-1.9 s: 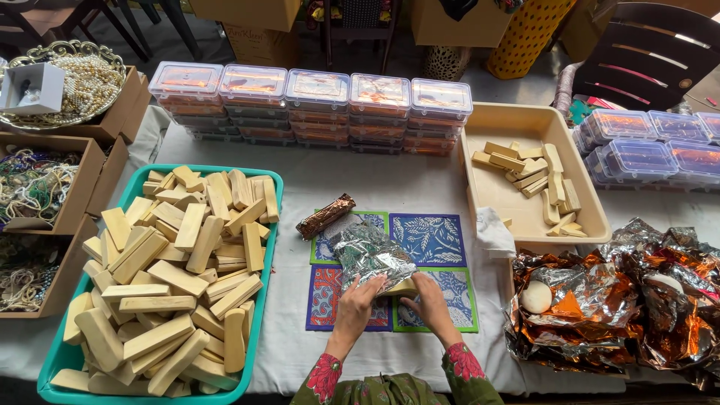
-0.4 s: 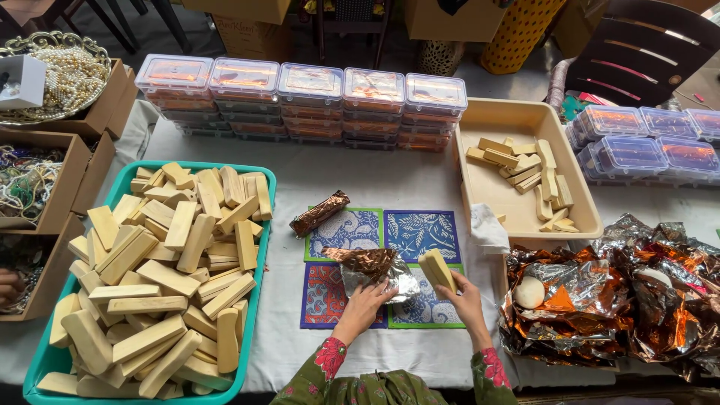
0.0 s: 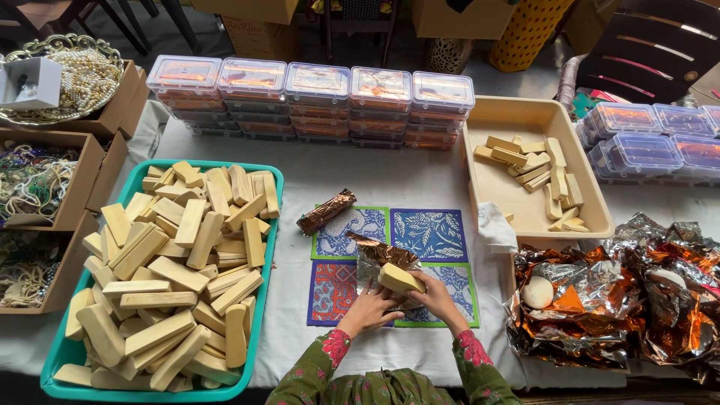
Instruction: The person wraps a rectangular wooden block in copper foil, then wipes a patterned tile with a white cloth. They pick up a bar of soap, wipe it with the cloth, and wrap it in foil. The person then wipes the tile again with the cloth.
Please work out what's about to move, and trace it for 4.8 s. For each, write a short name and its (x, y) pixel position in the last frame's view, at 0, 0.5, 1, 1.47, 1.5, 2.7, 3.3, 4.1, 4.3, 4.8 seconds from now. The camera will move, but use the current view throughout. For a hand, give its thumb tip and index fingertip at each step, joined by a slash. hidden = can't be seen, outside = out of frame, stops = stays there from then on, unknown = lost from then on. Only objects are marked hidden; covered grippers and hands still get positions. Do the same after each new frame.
left hand: (402, 316)/(403, 297) (378, 295)/(379, 278) (381, 304)/(380, 274) (383, 298)/(377, 273) (384, 298)/(377, 273) (383, 298)/(377, 274) (396, 320)/(393, 308) (394, 300)/(390, 293) (387, 304)/(390, 279) (380, 290)/(383, 277)
right hand: (407, 294)/(407, 273) (411, 285)/(417, 261) (402, 295)/(396, 276) (405, 299)/(404, 270) stops

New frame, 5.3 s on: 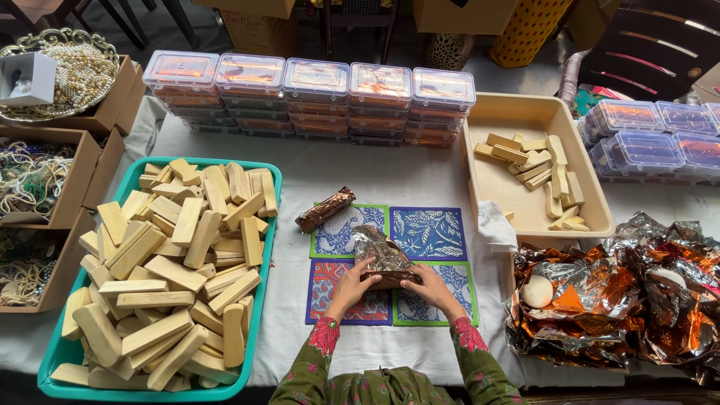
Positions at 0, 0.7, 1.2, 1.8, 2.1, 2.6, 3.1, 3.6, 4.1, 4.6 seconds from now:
left hand: (381, 278)/(376, 257) (382, 278)/(372, 263) (390, 287)/(390, 273) (390, 289)/(390, 272) (386, 290)/(389, 267) (383, 286)/(387, 262) (384, 284)/(387, 262) (379, 290)/(386, 265) (364, 265)/(347, 246) (369, 264)/(359, 265)
right hand: (401, 284)/(404, 273) (403, 281)/(408, 274) (402, 280)/(404, 272) (401, 292)/(394, 267) (401, 290)/(393, 264) (400, 287)/(393, 260) (400, 285)/(394, 260) stops

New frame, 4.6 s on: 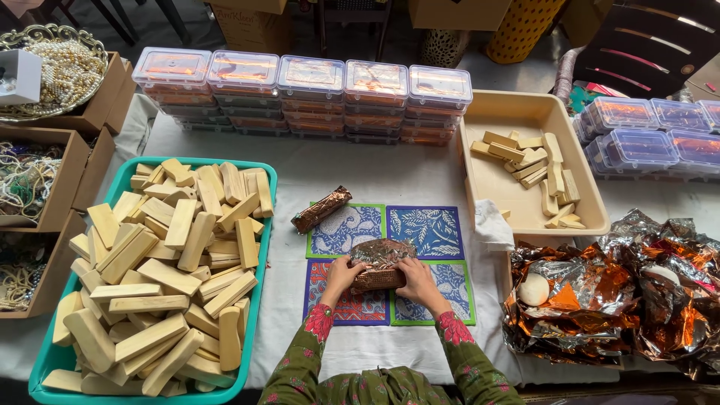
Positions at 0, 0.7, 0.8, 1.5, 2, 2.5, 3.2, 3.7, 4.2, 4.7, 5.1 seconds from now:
copper and silver foil wrapper: (380, 266) (383, 268) (380, 266) (376, 278) (384, 280) (387, 280) (386, 278) (386, 276) (396, 274) (397, 274) (389, 278)
left hand: (366, 264)/(356, 266) (372, 269)/(366, 259) (371, 268)/(367, 259) (367, 271)/(368, 266) (383, 284)/(373, 259) (375, 285)/(383, 271) (379, 279)/(382, 271) (379, 285)/(380, 268) stops
right hand: (398, 290)/(395, 265) (397, 292)/(394, 263) (387, 287)/(394, 261) (401, 276)/(393, 270) (402, 277)/(395, 272) (400, 283)/(394, 274) (395, 275)/(393, 271) (396, 272)/(395, 267) (410, 277)/(413, 277) (414, 265)/(421, 249) (384, 292)/(388, 269)

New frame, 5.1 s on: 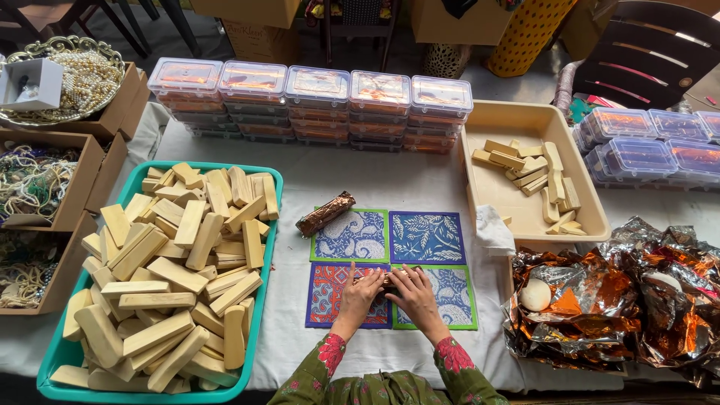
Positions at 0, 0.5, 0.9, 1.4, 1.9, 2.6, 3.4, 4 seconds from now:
copper and silver foil wrapper: (391, 281) (398, 278) (396, 277) (387, 274) (387, 271) (351, 224) (345, 217) (338, 222)
left hand: (382, 288)/(383, 273) (382, 289)/(383, 274) (382, 288)/(383, 273) (379, 276)/(380, 264) (378, 290)/(377, 260) (341, 246)/(333, 221) (334, 238)/(327, 219) (367, 275)/(350, 253)
right hand: (387, 295)/(391, 272) (429, 264)/(431, 264) (409, 271)/(421, 254) (397, 289)/(392, 263) (397, 281)/(392, 258) (402, 283)/(411, 262) stops

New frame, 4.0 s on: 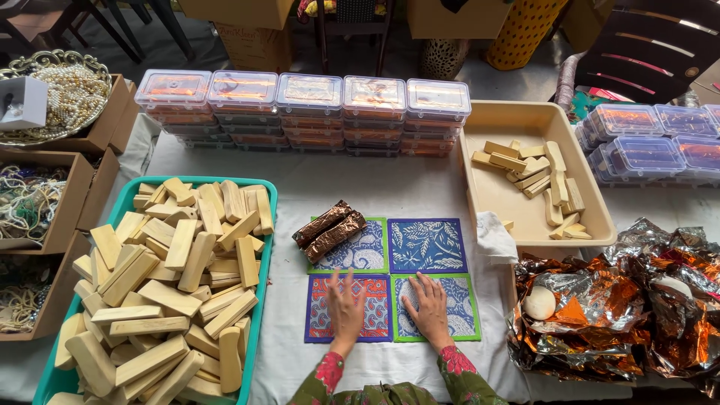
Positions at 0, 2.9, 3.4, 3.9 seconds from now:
left hand: (365, 289)/(347, 268) (399, 322)/(390, 294) (362, 296)/(357, 278) (394, 315)/(375, 279)

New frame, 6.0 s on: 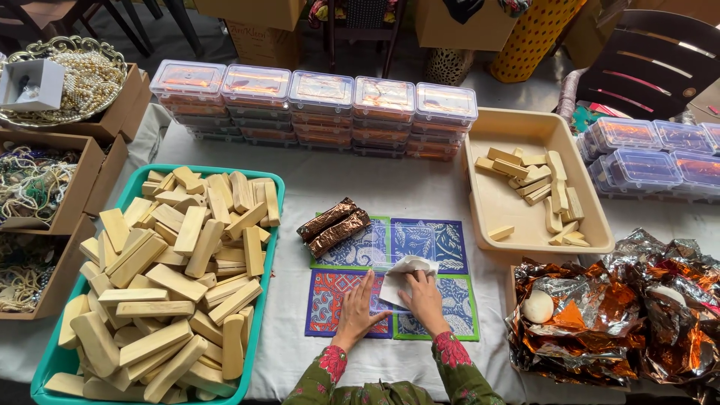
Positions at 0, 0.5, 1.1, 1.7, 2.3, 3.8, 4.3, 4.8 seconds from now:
white wiping cloth: (405, 278) (396, 274) (385, 277) (387, 287) (387, 288) (381, 286) (413, 290) (383, 287)
right hand: (401, 292)/(406, 274) (385, 292)/(389, 274) (379, 284)/(374, 278) (392, 300)/(387, 302) (391, 299)/(389, 299) (382, 289)/(376, 284) (419, 302)/(418, 304) (385, 301)/(375, 296)

